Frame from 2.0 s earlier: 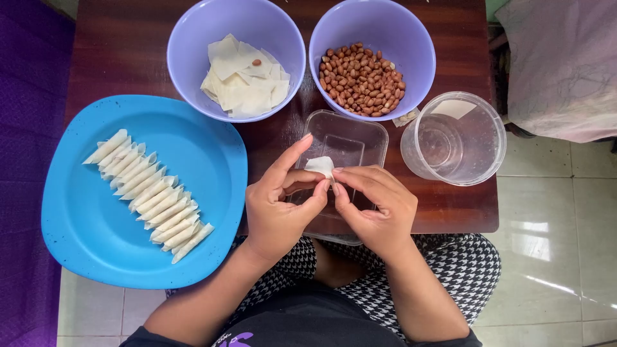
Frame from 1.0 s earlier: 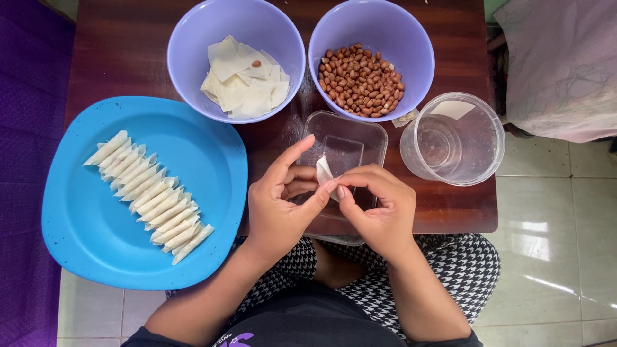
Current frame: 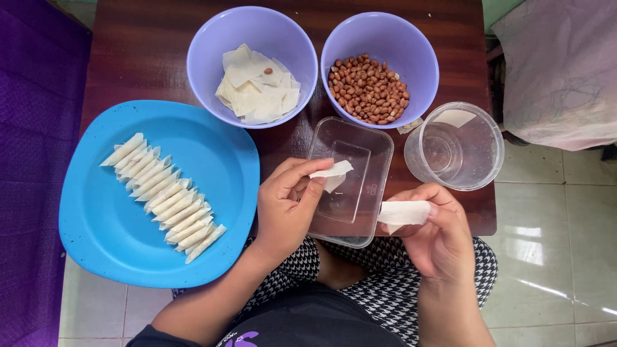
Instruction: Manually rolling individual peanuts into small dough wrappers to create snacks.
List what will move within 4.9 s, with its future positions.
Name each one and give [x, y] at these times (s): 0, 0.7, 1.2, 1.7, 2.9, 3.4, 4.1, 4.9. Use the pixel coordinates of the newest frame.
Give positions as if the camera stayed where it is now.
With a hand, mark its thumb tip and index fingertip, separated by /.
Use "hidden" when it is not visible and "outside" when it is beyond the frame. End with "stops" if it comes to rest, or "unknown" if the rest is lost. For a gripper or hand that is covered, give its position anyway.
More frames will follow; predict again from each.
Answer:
thin white dough wrapper: [404, 213] [285, 98] [256, 91] stops
left hand: [322, 178]/[330, 163] [330, 188]/[336, 173] [333, 195]/[326, 164] [328, 208]/[327, 164] [342, 107]/[353, 95] [348, 86]/[355, 91] [344, 80]/[338, 87] [350, 69]/[339, 73]
right hand: [429, 208]/[415, 203] [272, 102]/[274, 90] [351, 208]/[355, 163] [351, 186]/[351, 165] [423, 118]/[411, 92] [384, 105]/[383, 93] [409, 100]/[397, 83] [401, 88]/[389, 75]

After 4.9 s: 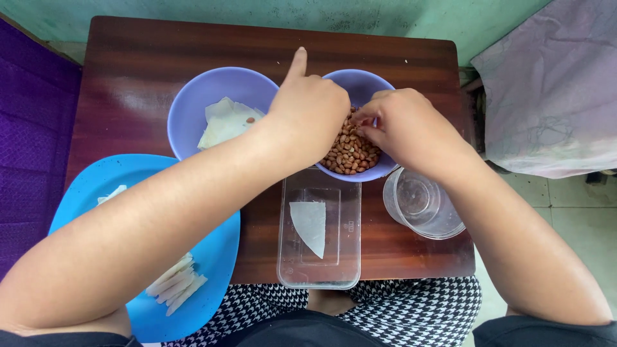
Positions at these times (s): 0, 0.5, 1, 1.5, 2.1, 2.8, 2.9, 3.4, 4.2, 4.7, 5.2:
reddish-brown peanut: hidden hidden [352, 122] [335, 228] [306, 241] [303, 242] [304, 241] hidden hidden hidden hidden
left hand: [322, 114]/[313, 117] [331, 116]/[322, 123] [328, 117]/[322, 121] [315, 243]/[317, 229] [301, 231]/[303, 215] [299, 234]/[308, 220] [299, 235]/[307, 219] [302, 239]/[307, 232] [303, 244]/[302, 236] stops
right hand: [368, 133]/[357, 121] [356, 132]/[350, 129] [360, 135]/[352, 125] [348, 245]/[338, 227] [310, 245]/[305, 241] [306, 246]/[302, 243] [307, 245]/[304, 240] [307, 246]/[305, 244] [306, 244]/[302, 240] [307, 243]/[301, 239] [308, 239]/[302, 238]

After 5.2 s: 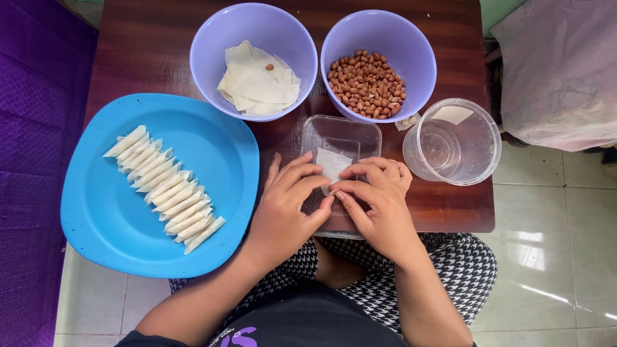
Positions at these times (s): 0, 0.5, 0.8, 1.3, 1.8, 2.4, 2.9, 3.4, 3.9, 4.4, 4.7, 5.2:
left hand: [330, 195]/[328, 183] [331, 194]/[330, 193] [329, 194]/[328, 194] [329, 199]/[327, 191] [327, 200]/[328, 190] [327, 200]/[326, 194] [327, 203]/[323, 194] [327, 202]/[326, 189] [329, 197]/[324, 192] [329, 199]/[329, 182] [329, 200]/[329, 185] [329, 199]/[327, 193]

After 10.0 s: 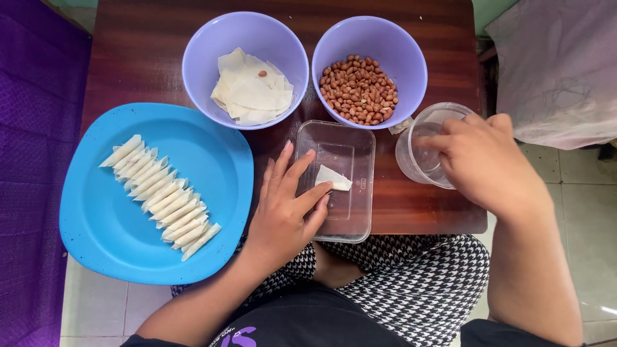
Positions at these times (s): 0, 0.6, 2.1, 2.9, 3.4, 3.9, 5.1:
left hand: [325, 201]/[329, 184] [322, 203]/[328, 184] [320, 199]/[322, 178] [321, 198]/[321, 179] [320, 194]/[319, 183] [321, 196]/[319, 174] [322, 199]/[319, 170]
right hand: [445, 155]/[422, 147] [364, 196]/[343, 172] [329, 191]/[330, 178] [331, 197]/[331, 185] [331, 195]/[330, 180] [331, 191]/[331, 181] [335, 188]/[332, 175]

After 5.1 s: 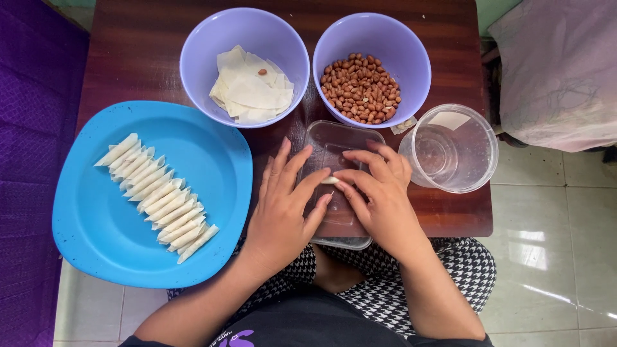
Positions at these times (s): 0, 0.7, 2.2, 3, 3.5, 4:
white triangular dough wrapper: [332, 180] [339, 198] [259, 255] [99, 199] [113, 199] [99, 199]
left hand: [326, 200]/[324, 171] [335, 202]/[336, 192] [247, 272]/[243, 260] [92, 205]/[96, 200] [108, 204]/[109, 201] [99, 209]/[97, 202]
right hand: [339, 189]/[336, 176] [345, 197]/[331, 196] [271, 262]/[268, 250] [106, 194]/[107, 192] [121, 193]/[117, 190] [117, 194]/[101, 194]

